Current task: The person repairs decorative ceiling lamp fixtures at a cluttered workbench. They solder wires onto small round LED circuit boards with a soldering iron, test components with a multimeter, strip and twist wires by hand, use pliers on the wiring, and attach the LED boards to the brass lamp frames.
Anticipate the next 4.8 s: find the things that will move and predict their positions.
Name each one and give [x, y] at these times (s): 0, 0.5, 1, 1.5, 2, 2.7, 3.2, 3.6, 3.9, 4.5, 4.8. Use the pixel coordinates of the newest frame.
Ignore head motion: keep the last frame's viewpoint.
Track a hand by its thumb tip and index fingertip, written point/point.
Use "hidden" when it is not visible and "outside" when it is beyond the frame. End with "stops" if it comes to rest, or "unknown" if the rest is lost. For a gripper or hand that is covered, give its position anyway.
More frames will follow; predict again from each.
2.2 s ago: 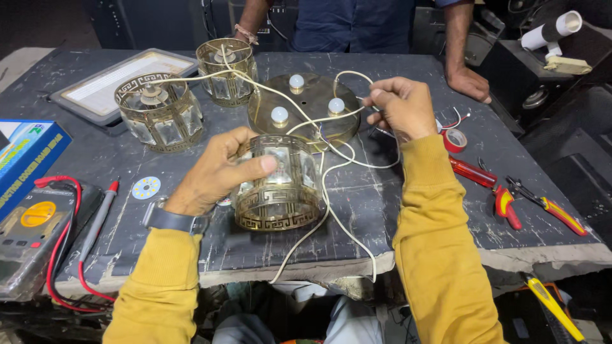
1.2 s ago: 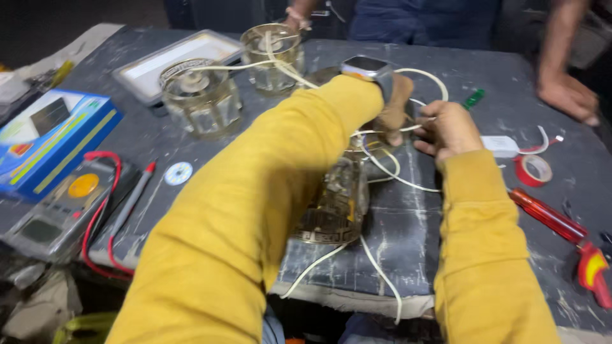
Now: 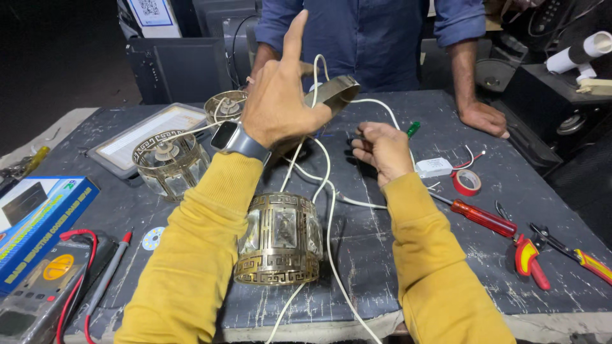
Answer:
round brass base plate with bulbs: [330, 97] [320, 110] [324, 108] [288, 150] [305, 153] stops
white power cable: [390, 112] [383, 107] [409, 108] [436, 177] [371, 210] [353, 238] [372, 229] [373, 232] [373, 231] [370, 237] [371, 239]
left hand: [318, 106]/[292, 8] [304, 128]/[315, 73] [316, 127]/[309, 81] [372, 132]/[369, 106] [367, 151]/[355, 81] [317, 338]/[318, 319] [390, 286]/[400, 277] [399, 291]/[404, 280] [398, 291]/[396, 282] [385, 290]/[380, 277] [386, 294]/[383, 283]
right hand: [367, 127]/[358, 124] [367, 125]/[372, 117] [442, 121]/[437, 108] [569, 286]/[538, 279] [430, 283]/[419, 262] [398, 279]/[392, 263] [395, 292]/[386, 279] [428, 290]/[426, 262] [414, 287]/[412, 276] [414, 282]/[409, 272] [413, 280]/[410, 276]

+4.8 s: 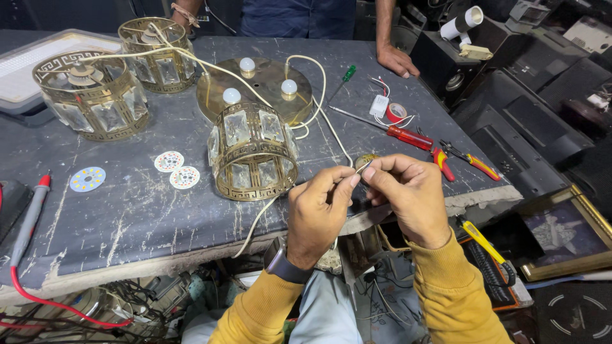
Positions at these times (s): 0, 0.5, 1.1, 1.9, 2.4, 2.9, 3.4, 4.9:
white power cable: [338, 140] [340, 139] [342, 138] [347, 135] [348, 133] [347, 134] [344, 141] [337, 156]
left hand: [355, 177]/[350, 170] [353, 172]/[351, 161] [355, 166]/[354, 161] [377, 169]/[377, 162] [378, 162]/[376, 158] [383, 166]/[382, 160] [400, 188]/[394, 168] [364, 202]/[358, 204]
right hand: [370, 170]/[366, 170] [374, 179]/[375, 177] [386, 168]/[393, 153] [406, 169]/[404, 144] [410, 179]/[429, 162] [412, 161]/[418, 148] [401, 165]/[401, 156] [397, 199]/[407, 179]

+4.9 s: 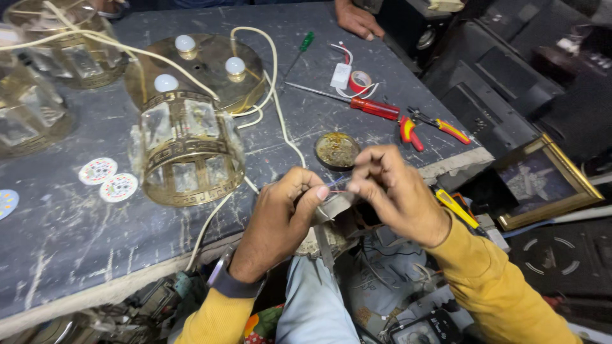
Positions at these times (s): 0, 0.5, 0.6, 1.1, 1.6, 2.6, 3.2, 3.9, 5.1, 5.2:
red and yellow wire stripper pliers: [424, 124] [426, 119] [464, 117] [344, 213] [348, 215] [332, 224] [333, 223] [464, 136] [388, 133] [388, 133]
left hand: [321, 188]/[317, 190] [324, 189]/[321, 186] [321, 187]/[322, 182] [318, 189]/[321, 182] [318, 190]/[322, 182] [319, 187]/[316, 190] [314, 188]/[316, 184] [310, 181]/[313, 175] [316, 189]/[321, 188] [315, 188]/[320, 189]
right hand: [359, 179]/[368, 156] [409, 142]/[459, 97] [427, 148]/[470, 97] [357, 246]/[354, 188] [360, 244]/[354, 208] [330, 250]/[346, 209] [334, 244]/[340, 214] [447, 161]/[471, 128] [331, 190]/[325, 181] [328, 189]/[324, 182]

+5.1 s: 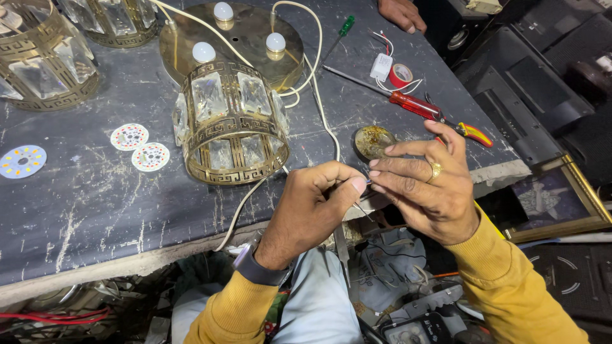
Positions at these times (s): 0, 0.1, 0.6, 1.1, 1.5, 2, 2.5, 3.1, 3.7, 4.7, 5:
left hand: [360, 184]/[363, 184] [360, 183]/[362, 185] [359, 185]/[359, 187] [367, 215]/[365, 208] [366, 211]/[362, 208] [364, 210]/[363, 202] [365, 216]/[365, 209] [365, 214]/[365, 208] [367, 216]/[366, 209] [369, 206]/[367, 207] [371, 211]/[375, 196]
right hand: [375, 187]/[374, 178] [373, 186]/[372, 179] [372, 185]/[371, 182] [385, 203]/[378, 214] [388, 206]/[380, 195] [383, 223]/[382, 196] [373, 229]/[374, 211] [383, 224]/[383, 207] [389, 210]/[390, 221] [380, 203]/[382, 207] [390, 189]/[397, 206]

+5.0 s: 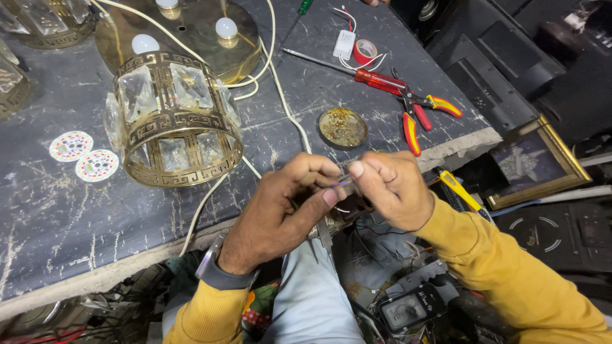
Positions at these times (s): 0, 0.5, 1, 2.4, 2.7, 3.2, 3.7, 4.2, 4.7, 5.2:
white power cable: [292, 120] [293, 118] [293, 115] [289, 113] [288, 112] [292, 113] [291, 114] [290, 115] [279, 114] [279, 113]
red and yellow wire stripper pliers: [419, 107] [417, 111] [468, 114] [377, 195] [404, 201] [407, 196] [382, 201] [378, 201] [548, 139] [418, 106]
left hand: [334, 195]/[338, 179] [352, 192]/[360, 171] [356, 160]/[358, 152] [345, 162]/[351, 149] [341, 160]/[345, 153] [340, 160]/[339, 150] [348, 169]/[349, 158] [350, 170]/[348, 161] [335, 170]/[334, 166] [339, 165]/[340, 158]
right hand: [357, 170]/[367, 186] [405, 147]/[442, 90] [461, 136]/[487, 87] [368, 216]/[374, 178] [390, 210]/[405, 173] [389, 231]/[401, 179] [376, 243]/[365, 187] [368, 235]/[365, 194] [521, 129]/[531, 117] [397, 122]/[425, 86]

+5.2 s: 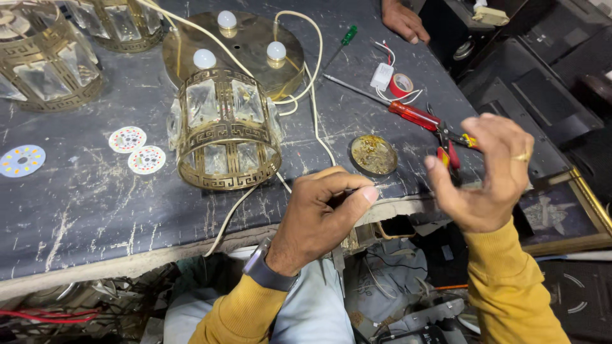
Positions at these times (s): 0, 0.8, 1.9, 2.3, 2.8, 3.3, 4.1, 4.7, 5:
white power cable: [318, 138] [320, 140] [330, 139] [329, 129] [323, 133] [330, 141] [332, 140] [324, 136] [325, 134]
left hand: [370, 194]/[371, 187] [371, 197]/[373, 196] [373, 214]/[370, 203] [372, 201]/[366, 194] [365, 193]/[362, 188] [369, 200]/[367, 193] [363, 197]/[362, 188] [364, 190]/[364, 185] [364, 186]/[361, 178]
right hand: [429, 160]/[463, 129] [394, 194]/[385, 187] [410, 214]/[399, 201] [409, 179]/[402, 187] [402, 181]/[394, 203] [382, 199]/[386, 193] [409, 183]/[396, 198] [386, 181]/[393, 178] [386, 168]/[394, 174]

